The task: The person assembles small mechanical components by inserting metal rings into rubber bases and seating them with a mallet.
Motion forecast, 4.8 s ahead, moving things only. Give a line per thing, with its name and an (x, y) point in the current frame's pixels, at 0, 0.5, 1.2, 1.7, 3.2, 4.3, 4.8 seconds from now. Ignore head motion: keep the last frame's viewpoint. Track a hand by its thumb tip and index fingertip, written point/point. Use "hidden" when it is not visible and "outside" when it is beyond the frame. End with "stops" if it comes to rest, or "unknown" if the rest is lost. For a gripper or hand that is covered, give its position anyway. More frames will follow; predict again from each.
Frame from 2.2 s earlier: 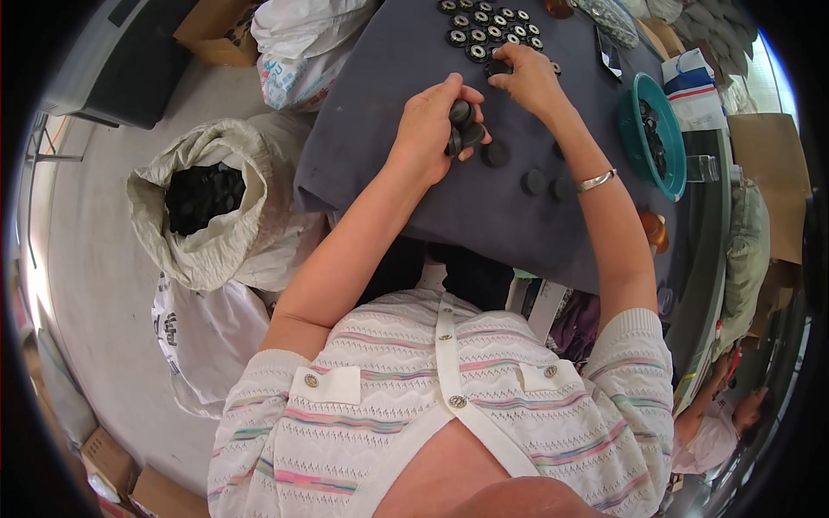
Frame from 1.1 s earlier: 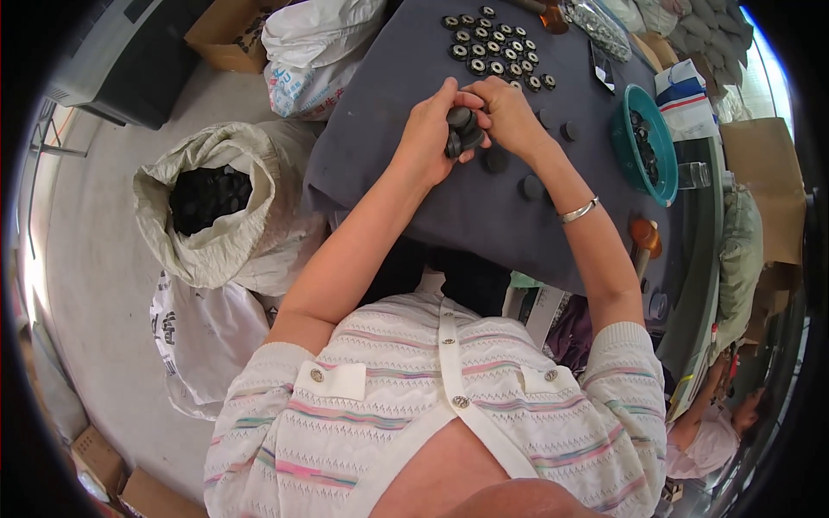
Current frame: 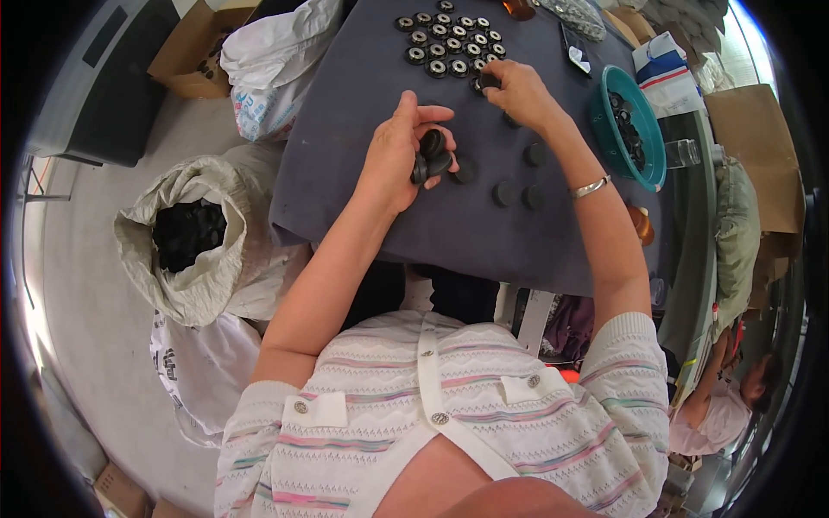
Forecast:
round black rubber cap: (488, 82) (482, 74) (482, 82) hidden (479, 124) stops
right hand: (490, 89)/(486, 70) (480, 87)/(477, 69) (478, 86)/(482, 78) (466, 130)/(470, 117) (510, 68)/(507, 63) (504, 91)/(507, 73) (503, 94)/(509, 78)

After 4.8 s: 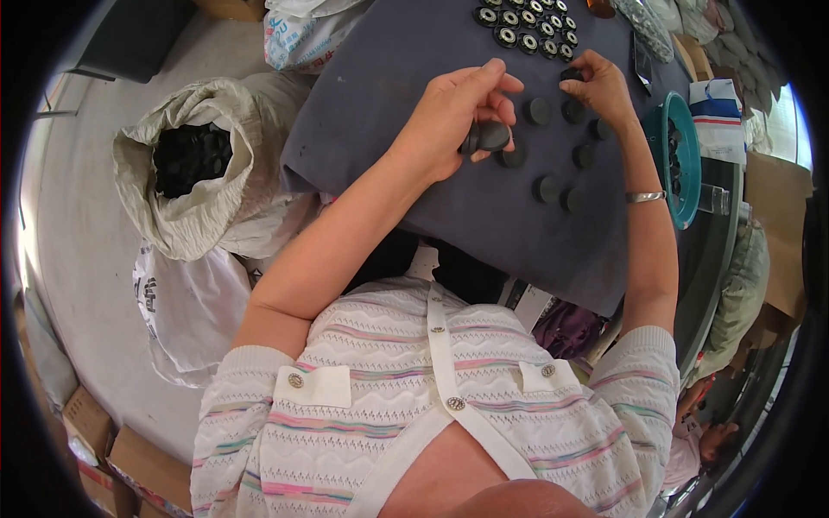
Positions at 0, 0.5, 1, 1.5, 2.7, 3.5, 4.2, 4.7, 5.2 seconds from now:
mallet with amber head and wooden handle: (665, 269) (665, 269) (665, 269) hidden hidden (662, 281) (640, 306) (624, 295) (631, 301)
handful of black rubber caps: (484, 137) (479, 123) (467, 138) (466, 133) (467, 133) (449, 112) hidden hidden hidden
round black rubber cap: hidden hidden (524, 127) (617, 97) (588, 58) (601, 98) stops
left hand: (489, 59)/(520, 93) (456, 39)/(508, 74) (477, 48)/(518, 92) (477, 48)/(516, 88) (480, 51)/(518, 89) (447, 35)/(489, 62) (451, 10)/(453, 24) stops
right hand: (562, 85)/(572, 71) (517, 102)/(522, 75) (536, 125)/(531, 113) (603, 103)/(610, 91) (581, 64)/(583, 50) (645, 255)/(652, 262) (611, 294)/(614, 288) (598, 278)/(629, 244) (593, 276)/(622, 240)

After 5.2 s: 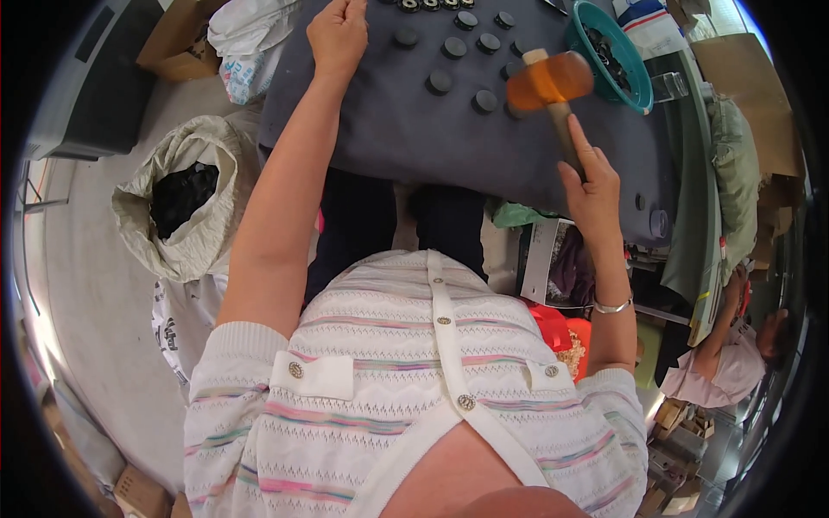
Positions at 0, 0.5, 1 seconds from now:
mallet with amber head and wooden handle: (554, 98) (520, 93) (477, 70)
right hand: (565, 166)/(571, 115) (546, 161)/(547, 109) (512, 141)/(502, 85)

